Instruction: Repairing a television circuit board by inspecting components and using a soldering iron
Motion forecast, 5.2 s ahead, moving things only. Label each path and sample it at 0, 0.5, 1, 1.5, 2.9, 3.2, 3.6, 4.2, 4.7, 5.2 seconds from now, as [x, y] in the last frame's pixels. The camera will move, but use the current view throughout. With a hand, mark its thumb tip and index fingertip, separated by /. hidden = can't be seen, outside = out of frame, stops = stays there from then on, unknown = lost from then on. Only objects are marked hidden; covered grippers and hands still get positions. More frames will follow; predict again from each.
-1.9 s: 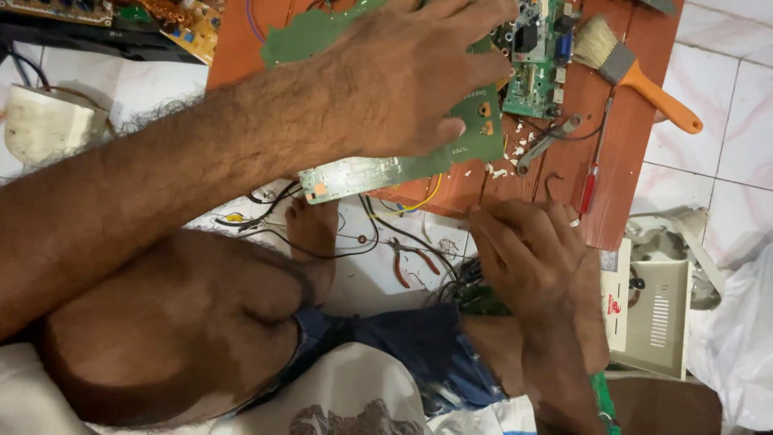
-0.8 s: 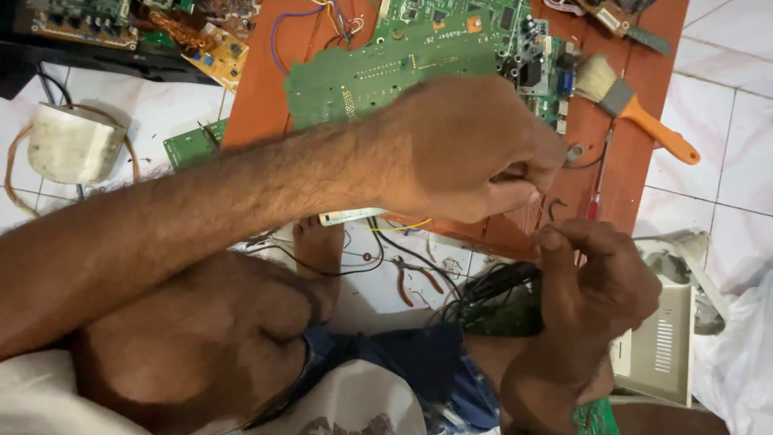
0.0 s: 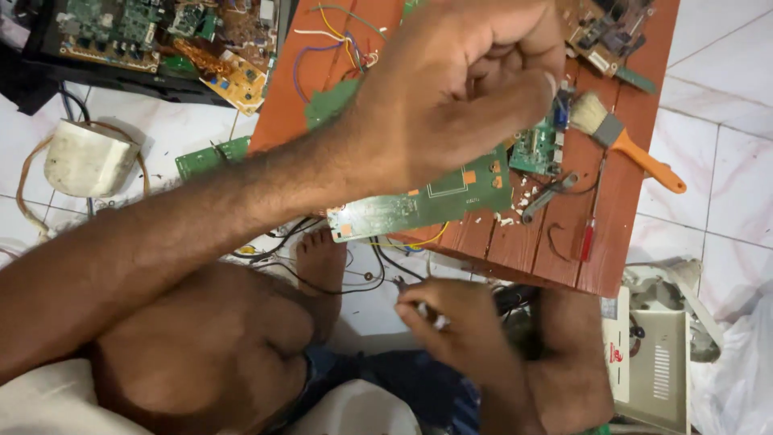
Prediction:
orange and black soldering iron: [223, 157] [223, 157] [223, 157] [173, 169] [498, 284] [600, 235] [604, 213] [617, 152] [612, 140] [571, 182]
thin piece of solder wire: hidden hidden hidden hidden hidden [497, 80] [522, 95] [548, 168] [545, 172] [488, 113]
left hand: [540, 84]/[525, 104] [468, 99]/[421, 99] [361, 86]/[314, 93] [146, 21]/[206, 64] [574, 118]/[534, 153] [492, 71]/[476, 73] [524, 88]/[507, 78] [556, 156]/[543, 143] [537, 173]/[548, 161] [487, 114]/[485, 110]
right hand: [399, 308]/[402, 313] [344, 289]/[347, 289] [299, 256]/[306, 255] [254, 320]/[261, 321] [507, 297]/[486, 310] [544, 309]/[541, 287] [538, 261]/[546, 260] [541, 211]/[534, 220] [539, 208]/[531, 220] [556, 246]/[531, 233]

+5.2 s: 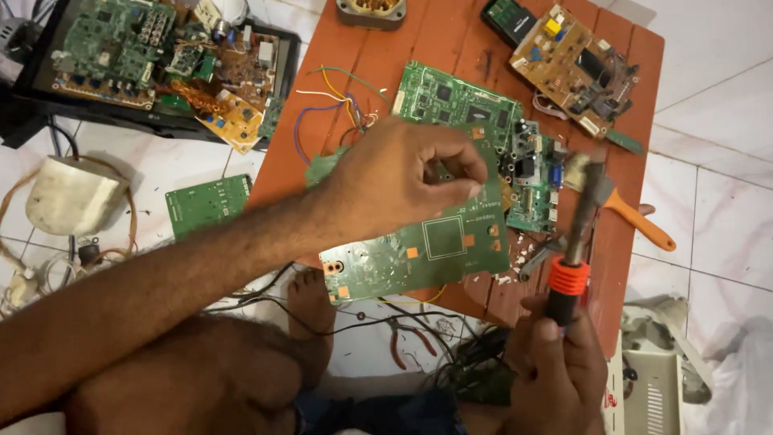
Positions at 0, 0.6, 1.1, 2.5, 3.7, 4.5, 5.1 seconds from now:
orange and black soldering iron: [568, 277] [512, 271] stops
thin piece of solder wire: [482, 190] [469, 182] [468, 179] [465, 180] [463, 175] stops
left hand: [482, 190]/[479, 187] [461, 178]/[456, 180] [455, 175]/[452, 181] [451, 174]/[450, 181] [446, 169]/[447, 178] stops
right hand: [552, 321]/[525, 301] [511, 317]/[494, 323] [510, 320]/[500, 324] [514, 316]/[507, 309] [510, 312]/[510, 308] [511, 314]/[514, 310] [512, 313]/[518, 305]

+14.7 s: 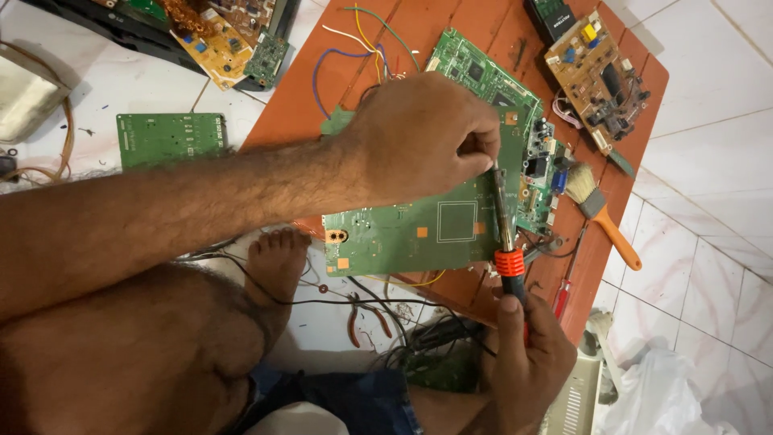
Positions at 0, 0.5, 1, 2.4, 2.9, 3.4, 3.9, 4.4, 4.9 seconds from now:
right hand: [513, 299]/[501, 292] [513, 296]/[505, 316] [520, 302]/[504, 296] [505, 298]/[501, 302] [512, 297]/[501, 291] [516, 301]/[503, 294] [513, 300]/[502, 293] [511, 300]/[501, 295] [504, 295]/[496, 297]

